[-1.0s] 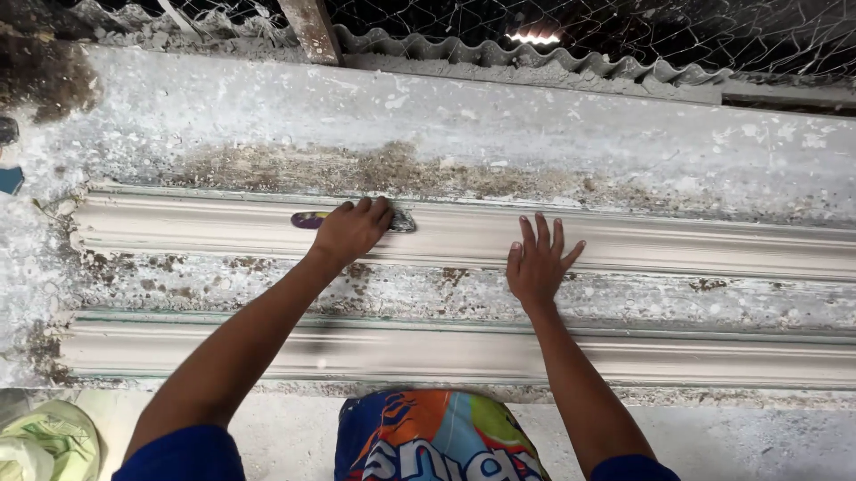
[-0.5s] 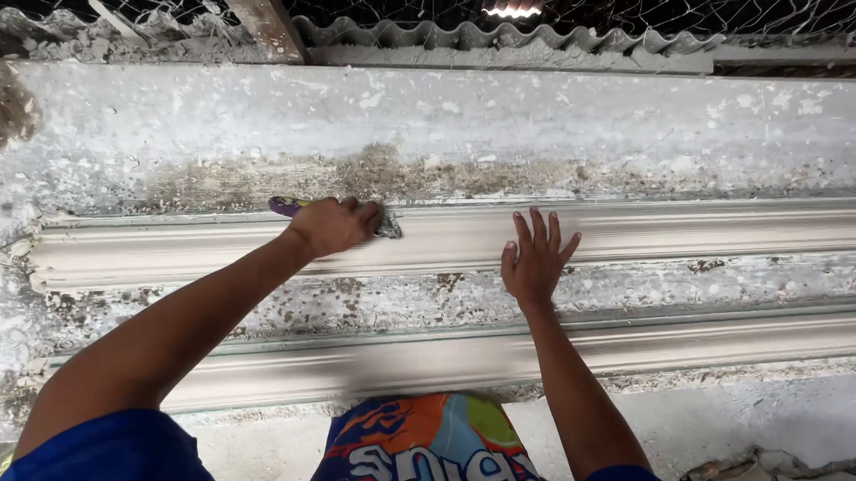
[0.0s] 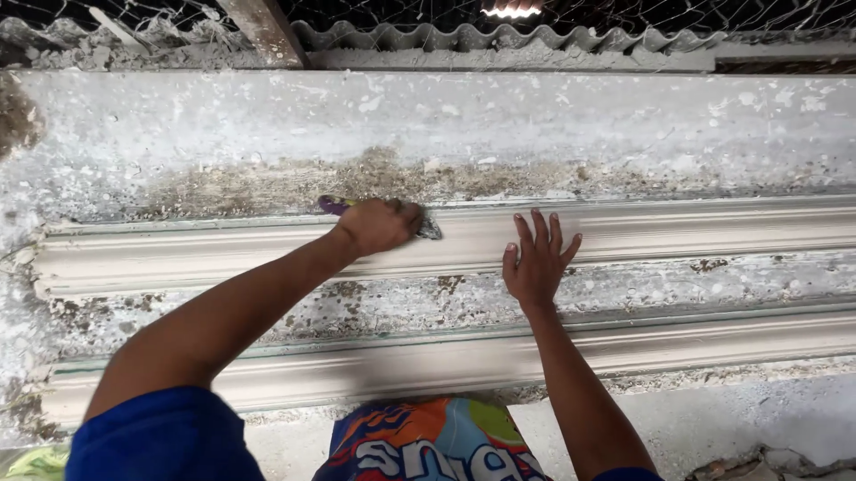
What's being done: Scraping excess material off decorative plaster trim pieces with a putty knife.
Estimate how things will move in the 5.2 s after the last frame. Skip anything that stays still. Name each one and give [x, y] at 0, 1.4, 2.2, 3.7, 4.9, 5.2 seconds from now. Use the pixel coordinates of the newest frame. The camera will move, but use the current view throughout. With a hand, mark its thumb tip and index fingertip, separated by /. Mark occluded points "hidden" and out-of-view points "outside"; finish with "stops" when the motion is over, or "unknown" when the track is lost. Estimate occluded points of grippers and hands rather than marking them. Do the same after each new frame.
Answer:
putty knife with purple and yellow handle: [383, 216] [438, 210] [459, 211] [546, 211] [548, 238] [560, 244]
left hand: [399, 229]/[407, 223] [461, 227]/[462, 217] [478, 220]/[486, 215] [566, 231]/[568, 220] [566, 230]/[576, 214] [579, 239]/[592, 223]
right hand: [511, 242]/[514, 214] [520, 244]/[529, 217] [661, 241]/[666, 216] [668, 240]/[673, 214] [666, 239]/[674, 215] [735, 251]/[748, 226]

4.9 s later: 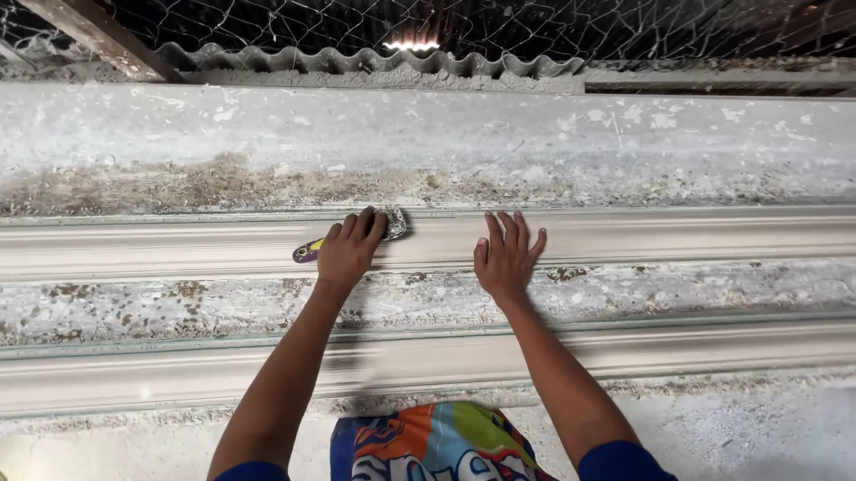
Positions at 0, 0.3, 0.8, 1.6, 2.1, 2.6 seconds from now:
putty knife with purple and yellow handle: [353, 237] [373, 244] [436, 214] [476, 206] [455, 207] [504, 210]
left hand: [373, 228]/[382, 212] [395, 239]/[406, 222] [454, 224]/[463, 218] [493, 220]/[501, 214] [474, 218]/[482, 212] [519, 221]/[545, 214]
right hand: [482, 237]/[487, 212] [563, 250]/[575, 225] [563, 244]/[575, 218] [558, 243]/[573, 214] [623, 239]/[635, 209] [644, 232]/[654, 206]

